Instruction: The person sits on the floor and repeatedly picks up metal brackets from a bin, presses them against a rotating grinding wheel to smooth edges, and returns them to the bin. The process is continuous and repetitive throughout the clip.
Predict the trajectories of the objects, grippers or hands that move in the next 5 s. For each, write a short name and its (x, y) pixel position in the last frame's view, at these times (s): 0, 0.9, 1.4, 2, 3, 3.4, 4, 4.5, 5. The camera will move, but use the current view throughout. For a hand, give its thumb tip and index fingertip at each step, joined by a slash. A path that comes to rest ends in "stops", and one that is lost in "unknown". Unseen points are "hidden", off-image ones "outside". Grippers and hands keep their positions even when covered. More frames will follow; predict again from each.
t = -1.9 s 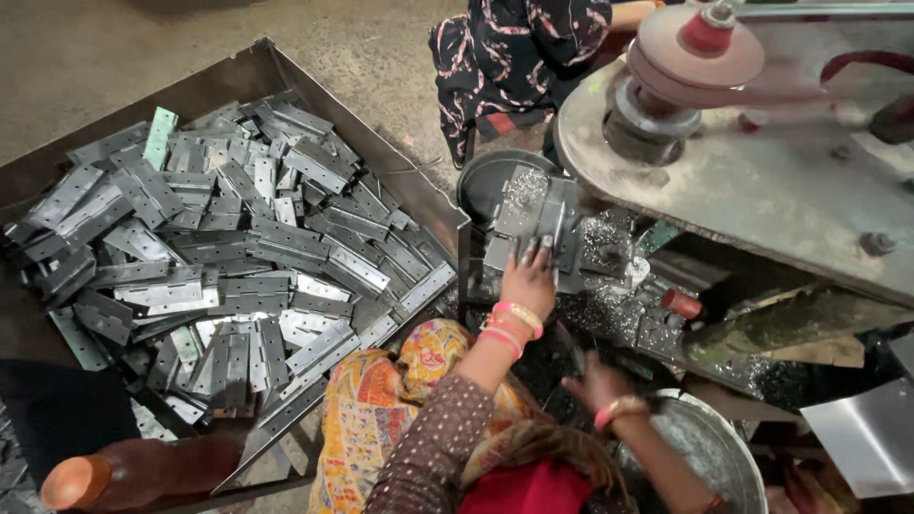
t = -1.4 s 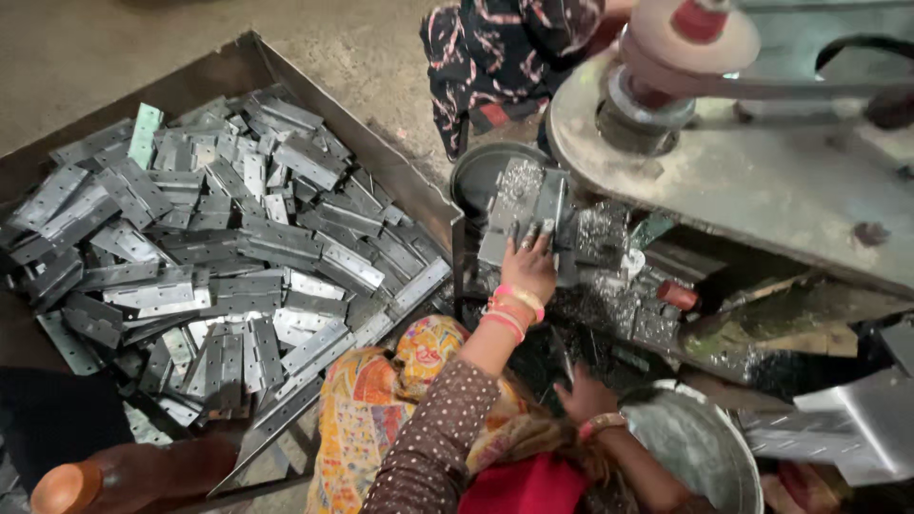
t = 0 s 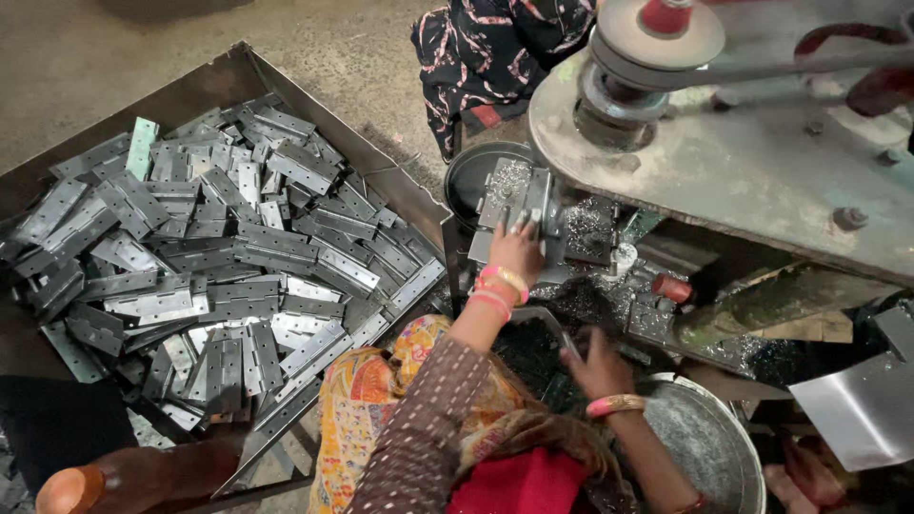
curved metal lever handle: (567, 344) (562, 344) (567, 341) (569, 339) (561, 360) (562, 355) (600, 327) (610, 342) (578, 338)
first bunch of metal hinge brackets: (533, 208) (534, 229) (534, 234) (535, 218) (536, 212) (539, 199) (551, 195) stops
second bunch of metal hinge brackets: hidden hidden hidden hidden hidden hidden hidden (355, 257) (470, 212)
left hand: (540, 250)/(535, 243) (541, 259)/(530, 243) (542, 279)/(534, 262) (539, 263)/(533, 258) (541, 274)/(540, 265) (542, 248)/(538, 238) (436, 278)/(439, 264) (376, 278)/(377, 275) (468, 248)/(472, 226)
right hand: (565, 352)/(588, 336) (574, 344)/(595, 325) (564, 355)/(583, 337) (559, 367)/(583, 349) (551, 380)/(575, 359) (559, 373)/(578, 363) (596, 354)/(617, 341) (600, 364)/(624, 346) (569, 361)/(595, 349)

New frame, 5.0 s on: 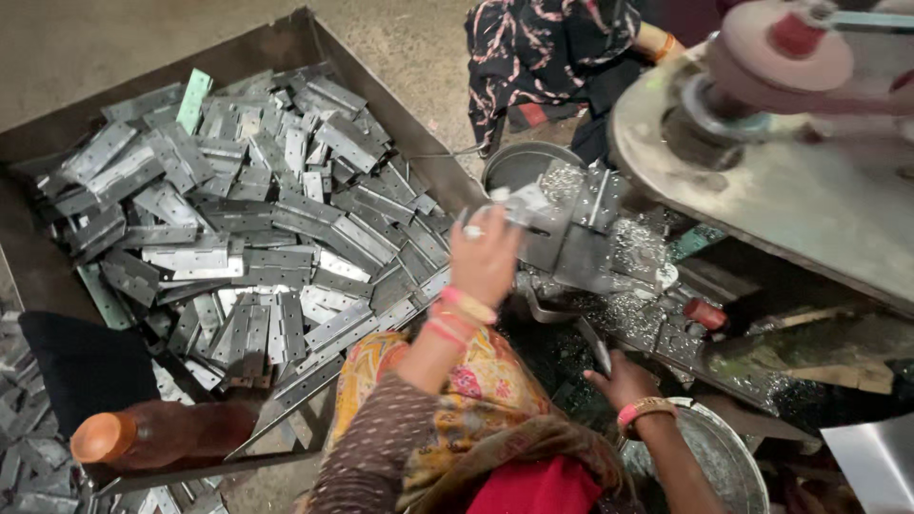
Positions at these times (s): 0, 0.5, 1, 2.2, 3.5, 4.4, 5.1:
curved metal lever handle: (597, 350) (584, 343) (581, 359) (587, 347) (585, 354) (573, 366) (588, 347)
second bunch of metal hinge brackets: (514, 208) (552, 257) (568, 231) (572, 218) (576, 211) (573, 201) (576, 268)
left hand: (507, 245)/(514, 223) (557, 307)/(547, 287) (570, 276)/(567, 260) (571, 266)/(570, 255) (574, 266)/(574, 252) (573, 245)/(569, 243) (572, 294)/(576, 278)
right hand: (585, 372)/(612, 363) (574, 370)/(601, 361) (573, 377)/(594, 372) (577, 371)/(598, 363) (573, 374)/(596, 368) (566, 382)/(585, 376) (597, 348)/(620, 336)

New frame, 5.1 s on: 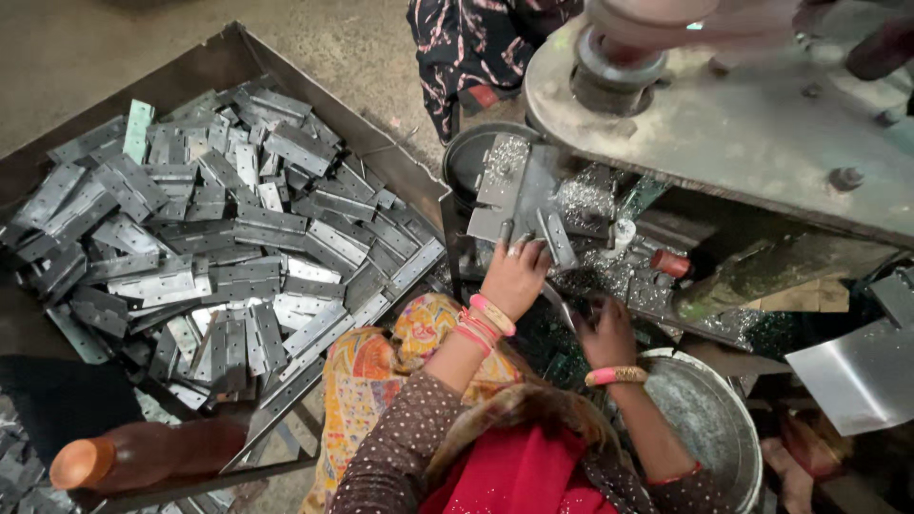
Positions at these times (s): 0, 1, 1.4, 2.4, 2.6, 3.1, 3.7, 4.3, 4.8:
curved metal lever handle: (566, 314) (566, 315) (562, 335) (564, 327) (561, 338) (562, 336) (607, 313) (625, 325) (590, 321)
second bunch of metal hinge brackets: (546, 240) (532, 217) (534, 206) (538, 183) (536, 180) (538, 172) (553, 171) stops
third bunch of metal hinge brackets: hidden hidden hidden hidden hidden hidden hidden (341, 228) (434, 226)
left hand: (539, 265)/(541, 249) (547, 248)/(533, 243) (536, 254)/(531, 244) (547, 234)/(541, 221) (543, 243)/(541, 237) (545, 226)/(541, 218) (397, 243)/(395, 231) (349, 241)/(354, 234) (409, 248)/(417, 223)
right hand: (574, 314)/(594, 300) (573, 319)/(591, 302) (552, 354)/(575, 332) (561, 346)/(579, 336) (556, 359)/(575, 344) (559, 353)/(577, 342) (595, 336)/(618, 312) (610, 347)/(636, 321) (580, 344)/(605, 330)

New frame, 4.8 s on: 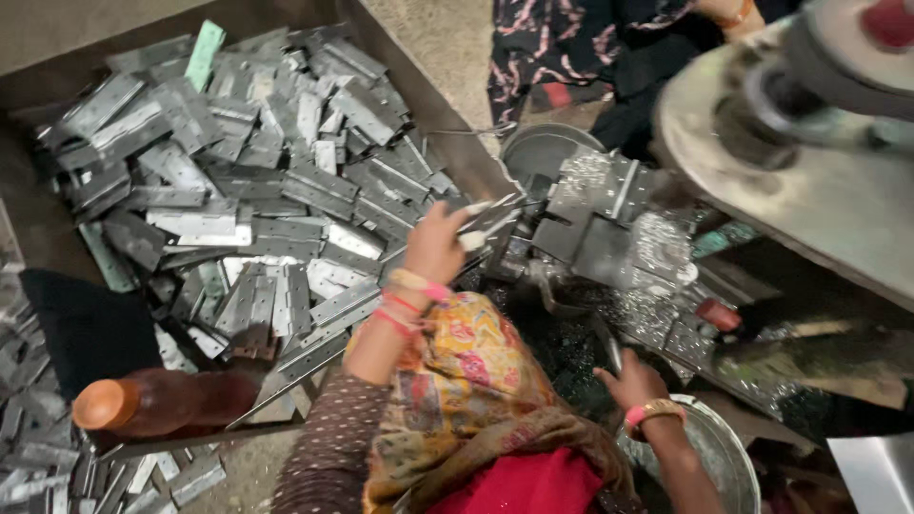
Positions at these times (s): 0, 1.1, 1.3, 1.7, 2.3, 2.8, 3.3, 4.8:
curved metal lever handle: (613, 350) (583, 352) (599, 337) (583, 355) (582, 358) (580, 358) (581, 357) (599, 342)
third bunch of metal hinge brackets: (486, 221) (576, 231) (589, 212) (591, 210) (590, 210) (595, 196) (595, 190) (583, 275)
left hand: (454, 238)/(468, 215) (587, 269)/(581, 256) (585, 269)/(588, 254) (586, 261)/(584, 245) (579, 266)/(580, 257) (592, 260)/(593, 245) (593, 232)/(593, 222) (579, 305)/(582, 290)
right hand: (598, 370)/(626, 362) (574, 371)/(597, 361) (582, 364)/(608, 354) (576, 370)/(594, 367) (567, 374)/(589, 367) (569, 379)/(588, 370) (575, 371)/(592, 368) (608, 341)/(635, 330)

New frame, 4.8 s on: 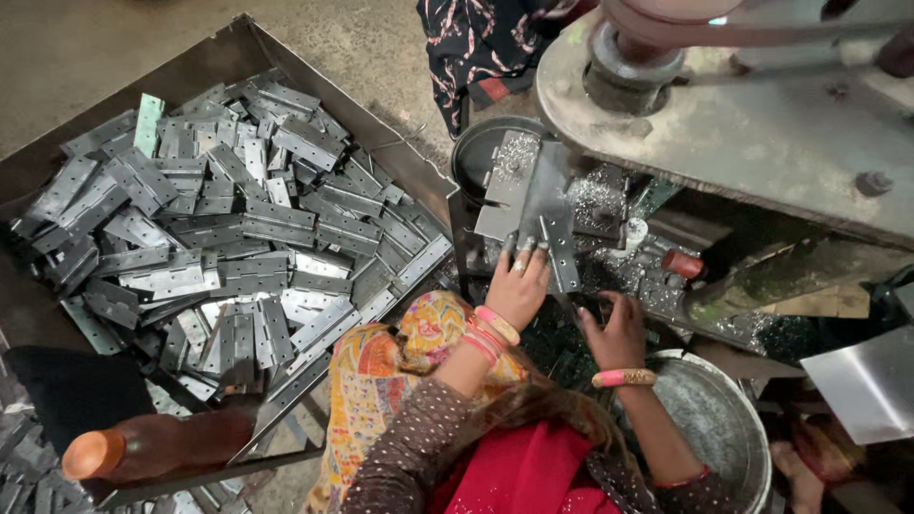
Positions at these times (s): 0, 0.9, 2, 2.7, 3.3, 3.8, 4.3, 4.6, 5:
curved metal lever handle: (576, 314) (575, 316) (568, 333) (570, 331) (583, 336) (622, 312) (627, 314) (615, 307) (616, 310)
third bunch of metal hinge brackets: (551, 254) (542, 221) (542, 200) (548, 181) (559, 168) (577, 166) stops
fourth bunch of metal hinge brackets: hidden hidden hidden hidden hidden hidden hidden (297, 261) (292, 238)
left hand: (544, 282)/(545, 267) (544, 255)/(540, 238) (541, 243)/(539, 232) (550, 243)/(549, 229) (558, 239)/(553, 235) (338, 227)/(341, 210) (332, 255)/(327, 252) (329, 276)/(320, 262) (312, 254)/(312, 245)
right hand: (583, 312)/(606, 296) (566, 331)/(586, 309) (560, 354)/(582, 338) (564, 352)/(585, 336) (571, 356)/(592, 340) (596, 324)/(617, 300) (612, 335)/(629, 304) (605, 331)/(630, 318) (602, 330)/(629, 306)

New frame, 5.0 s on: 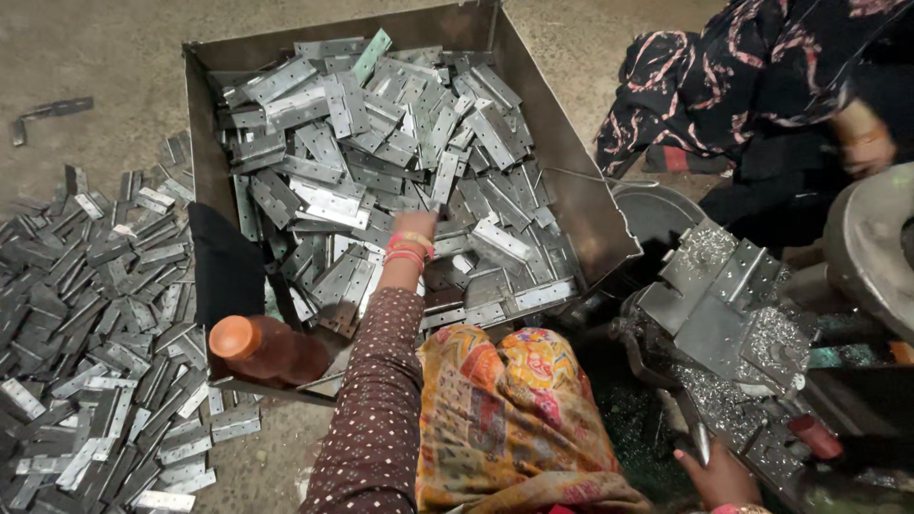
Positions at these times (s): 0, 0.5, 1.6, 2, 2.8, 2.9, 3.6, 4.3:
curved metal lever handle: (695, 431) (688, 428) (655, 422) (651, 414) (634, 425) (633, 427) (634, 425) (642, 422)
fourth bunch of metal hinge brackets: (420, 204) (437, 240) (661, 295) (687, 289) (692, 281) (687, 284) (699, 276) (705, 264)
left hand: (429, 227)/(433, 218) (450, 262)/(449, 247) (662, 344)/(651, 309) (670, 337)/(667, 320) (673, 325)/(669, 311) (673, 326)/(674, 307) (674, 331)/(681, 310) (677, 309)/(676, 300)
right hand: (671, 443)/(710, 434) (668, 449)/(702, 446) (633, 432)/(661, 434) (630, 432)/(657, 434) (623, 438)/(646, 437) (615, 441)/(637, 440) (617, 443)/(642, 439) (625, 437)/(654, 435)

